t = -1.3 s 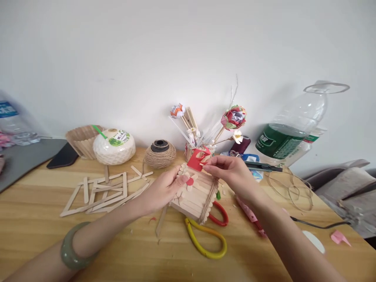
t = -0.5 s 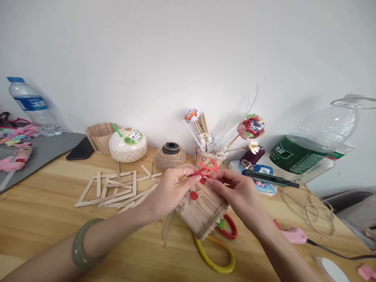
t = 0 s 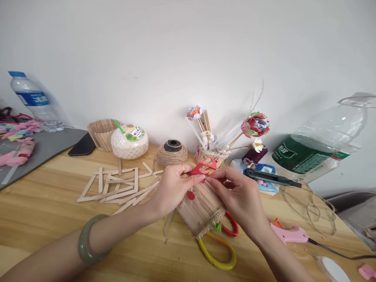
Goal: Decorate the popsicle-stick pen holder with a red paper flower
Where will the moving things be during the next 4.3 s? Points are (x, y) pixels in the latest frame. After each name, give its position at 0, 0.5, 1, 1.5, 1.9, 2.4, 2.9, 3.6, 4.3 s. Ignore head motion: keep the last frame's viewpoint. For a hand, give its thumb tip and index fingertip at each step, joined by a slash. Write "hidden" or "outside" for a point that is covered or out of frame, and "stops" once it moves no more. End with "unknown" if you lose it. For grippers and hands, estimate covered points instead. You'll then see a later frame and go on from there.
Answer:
popsicle-stick pen holder: (201, 208) (203, 211) (201, 210) (203, 207) (203, 204) (197, 198) (203, 194) (201, 192) (199, 208)
red paper scrap: (203, 168) (202, 167) (201, 166) (191, 161) (192, 161) (186, 168) hidden hidden hidden
green paper scrap: (219, 228) (219, 228) (219, 228) (218, 220) (216, 213) (193, 220) (199, 200) hidden hidden
left hand: (206, 175)/(205, 177) (205, 173)/(204, 178) (203, 170)/(202, 176) (194, 158)/(199, 169) (194, 162)/(196, 169) (191, 161)/(191, 173) (198, 174)/(199, 172) (196, 170)/(194, 178) (206, 192)/(197, 193)
right hand: (209, 177)/(207, 181) (210, 176)/(208, 182) (208, 176)/(207, 182) (214, 168)/(215, 174) (218, 168)/(219, 172) (216, 183)/(217, 185) (223, 169)/(225, 173) (225, 167)/(227, 173) (216, 189)/(214, 195)

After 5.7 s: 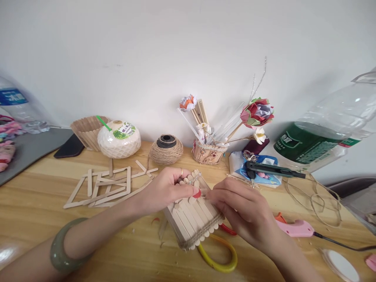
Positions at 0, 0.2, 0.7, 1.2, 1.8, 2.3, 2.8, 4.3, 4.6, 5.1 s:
popsicle-stick pen holder: (193, 211) (192, 212) (192, 205) (193, 199) stops
thin wooden sliver: (204, 197) (204, 196) (205, 193) (206, 191) (208, 189) (210, 187) (208, 190) (206, 191) (205, 192) (214, 203)
left hand: (200, 192)/(198, 195) (200, 191)/(197, 195) (199, 182)/(195, 186) (200, 185)/(192, 192) (201, 185)/(193, 193) (201, 184)/(193, 193) (200, 187)/(186, 200) (200, 184)/(194, 192) (200, 184)/(198, 189) (199, 180)/(197, 185)
right hand: (218, 197)/(205, 201) (214, 201)/(205, 210) (215, 194)/(208, 197) (212, 193)/(209, 198) (214, 189)/(212, 193) (217, 186)/(215, 193) (213, 191)/(213, 200) (211, 190)/(211, 199) (213, 194)/(210, 200) (214, 197)/(216, 206)

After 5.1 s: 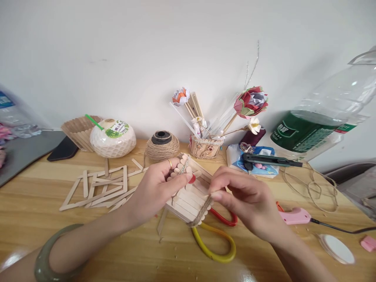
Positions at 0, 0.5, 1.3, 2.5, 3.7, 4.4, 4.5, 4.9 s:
popsicle-stick pen holder: (190, 193) (195, 199) (192, 213) (188, 212) (187, 213) (187, 211) (185, 206) (187, 201)
thin wooden sliver: (208, 196) (210, 172) (201, 186) (195, 203) (200, 202) (201, 187) (200, 183) (198, 180)
left hand: (193, 175)/(192, 179) (193, 173)/(189, 175) (196, 181)/(201, 186) (179, 162)/(182, 180) (188, 171)/(196, 170) (174, 159)/(176, 169) (170, 154)/(171, 172) (195, 179)/(189, 183)
right hand: (208, 190)/(211, 200) (210, 179)/(216, 177) (205, 190)/(199, 173) (203, 207)/(190, 168) (206, 202)/(192, 170) (207, 191)/(199, 160) (204, 186)/(195, 168) (203, 181)/(199, 188)

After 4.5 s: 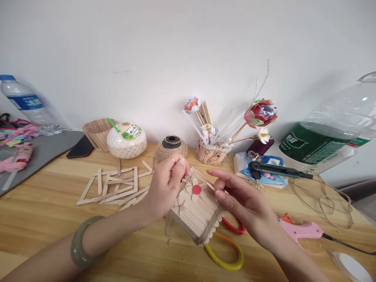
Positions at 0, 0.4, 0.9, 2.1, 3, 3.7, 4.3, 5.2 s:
popsicle-stick pen holder: (197, 208) (198, 204) (202, 194) (204, 191) (203, 186) (202, 189) (206, 190) (204, 200)
left hand: (184, 158)/(184, 175) (206, 183)/(199, 187) (204, 182)/(194, 190) (204, 184)/(187, 194) (203, 185)/(195, 199) (203, 188)/(206, 197) (206, 184)/(193, 200) (205, 182)/(191, 195)
right hand: (216, 190)/(207, 173) (214, 186)/(210, 192) (223, 186)/(222, 193) (221, 194)/(218, 203) (219, 193)/(218, 203) (219, 192)/(217, 200) (228, 192)/(220, 186) (229, 200)/(218, 194)

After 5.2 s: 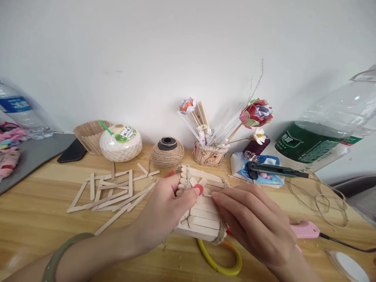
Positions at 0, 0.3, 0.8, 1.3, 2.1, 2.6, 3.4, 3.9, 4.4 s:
popsicle-stick pen holder: (200, 205) (200, 207) (201, 208) (201, 204) (202, 223) (205, 234) (207, 238) (206, 233) (199, 220)
thin wooden sliver: (207, 196) (208, 196) (208, 195) (211, 189) (208, 185) (206, 190) (208, 194) (209, 190) (218, 180)
left hand: (200, 186)/(186, 200) (202, 188)/(186, 200) (204, 191)/(191, 203) (201, 188)/(188, 202) (202, 180)/(195, 186) (201, 189)/(207, 192) (196, 191)/(199, 202) (190, 178)/(190, 191) (207, 200)/(199, 182)
right hand: (226, 204)/(213, 198) (226, 207)/(212, 199) (230, 212)/(212, 199) (224, 207)/(215, 197) (216, 187)/(211, 192) (216, 193)/(207, 195) (219, 194)/(212, 203) (223, 189)/(218, 197) (227, 183)/(222, 179)

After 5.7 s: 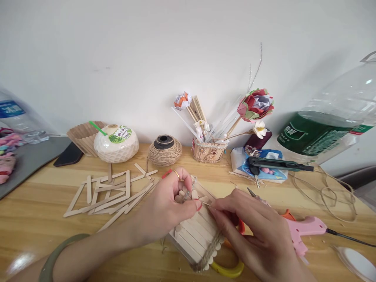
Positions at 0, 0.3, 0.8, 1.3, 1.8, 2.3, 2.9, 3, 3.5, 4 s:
thin wooden sliver: (206, 204) (206, 205) (207, 205) (207, 204) (207, 208) (206, 212) (206, 207) (205, 212) (205, 204) (204, 203)
right hand: (217, 207)/(211, 216) (221, 211)/(212, 220) (217, 210)/(212, 220) (219, 210)/(216, 219) (222, 212)/(217, 223) (218, 211)/(215, 221) (219, 211)/(216, 222) (218, 214)/(214, 224) (216, 208)/(213, 219) (214, 209)/(213, 219)

